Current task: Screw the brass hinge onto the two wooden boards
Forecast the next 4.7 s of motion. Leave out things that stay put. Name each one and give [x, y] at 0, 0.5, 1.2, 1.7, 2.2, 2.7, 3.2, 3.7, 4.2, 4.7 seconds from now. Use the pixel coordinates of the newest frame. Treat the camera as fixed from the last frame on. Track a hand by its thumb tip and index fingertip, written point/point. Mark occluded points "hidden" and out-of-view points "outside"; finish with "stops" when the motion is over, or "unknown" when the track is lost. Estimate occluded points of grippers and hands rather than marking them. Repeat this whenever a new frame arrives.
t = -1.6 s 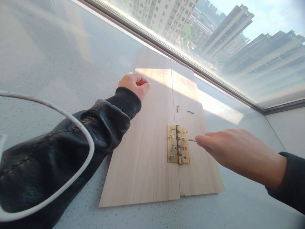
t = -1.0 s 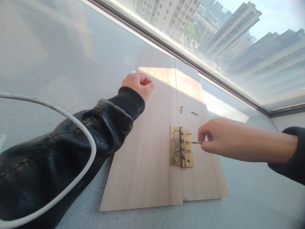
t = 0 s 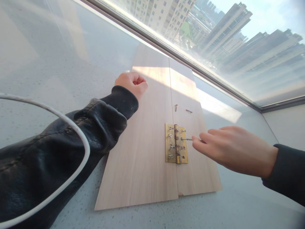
right hand: [207, 141]/[204, 149] [201, 139]/[206, 147] [200, 141]/[208, 148] [192, 137]/[204, 150] [206, 140]/[206, 149] [203, 143]/[209, 153] [206, 135]/[207, 146] [201, 140]/[202, 148] [192, 140]/[204, 149] [206, 141]/[207, 151]

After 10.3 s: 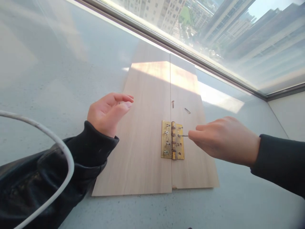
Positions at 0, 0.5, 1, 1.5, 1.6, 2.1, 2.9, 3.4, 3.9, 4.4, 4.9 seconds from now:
small black-handled screwdriver: [188, 135] [189, 138] [196, 127] [198, 134] [196, 135] [196, 135] [195, 139] [193, 139] [192, 137] [187, 135] [188, 136]
left hand: [129, 105]/[130, 103] [126, 102]/[130, 102] [131, 105]/[134, 104] [131, 107]/[133, 105] [131, 107]/[133, 106] [130, 107]/[130, 105] [130, 107]/[132, 107] [129, 106]/[131, 107] [132, 105]/[133, 109] stops
right hand: [196, 134]/[203, 141] [185, 136]/[201, 145] [197, 129]/[196, 131] [196, 134]/[194, 134] [196, 135]/[193, 136] [194, 136]/[191, 136] [194, 140]/[192, 140] [196, 141]/[193, 141] [203, 137]/[209, 148] [199, 133]/[203, 142] [191, 137]/[195, 143]

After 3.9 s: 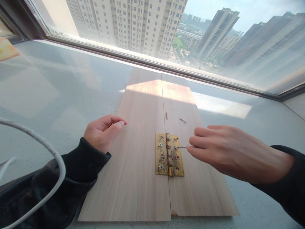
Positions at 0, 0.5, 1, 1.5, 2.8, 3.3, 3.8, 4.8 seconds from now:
right hand: [198, 146]/[207, 159] [194, 143]/[201, 153] [187, 148]/[194, 155] [194, 146]/[199, 156] [193, 146]/[195, 150] [195, 148]/[197, 156] [184, 148]/[201, 154] [195, 146]/[202, 154]

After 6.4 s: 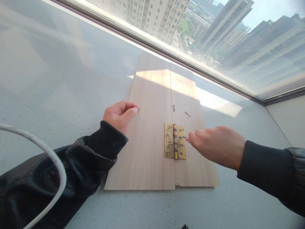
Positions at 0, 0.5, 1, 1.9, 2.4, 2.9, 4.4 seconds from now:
small black-handled screwdriver: [185, 137] [184, 137] [189, 138] [183, 136] [193, 136] [203, 141] [184, 138]
right hand: [190, 138]/[200, 145] [184, 135]/[202, 146] [190, 139]/[200, 144] [184, 132]/[199, 146] [189, 137]/[200, 141] [200, 142]/[203, 145] [186, 134]/[203, 147]

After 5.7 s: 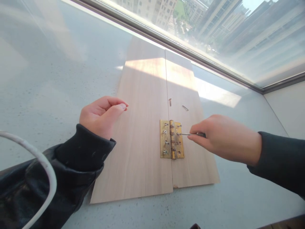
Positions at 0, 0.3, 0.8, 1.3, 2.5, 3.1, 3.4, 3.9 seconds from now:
small black-handled screwdriver: [192, 134] [185, 134] [183, 136] [196, 134] [187, 134] [187, 134] [211, 125] [199, 110]
right hand: [191, 135]/[202, 143] [186, 133]/[203, 142] [183, 134]/[198, 151] [196, 135]/[204, 140] [187, 131]/[203, 141] [187, 133]/[207, 145] [205, 127]/[208, 135] [188, 109]/[189, 108]

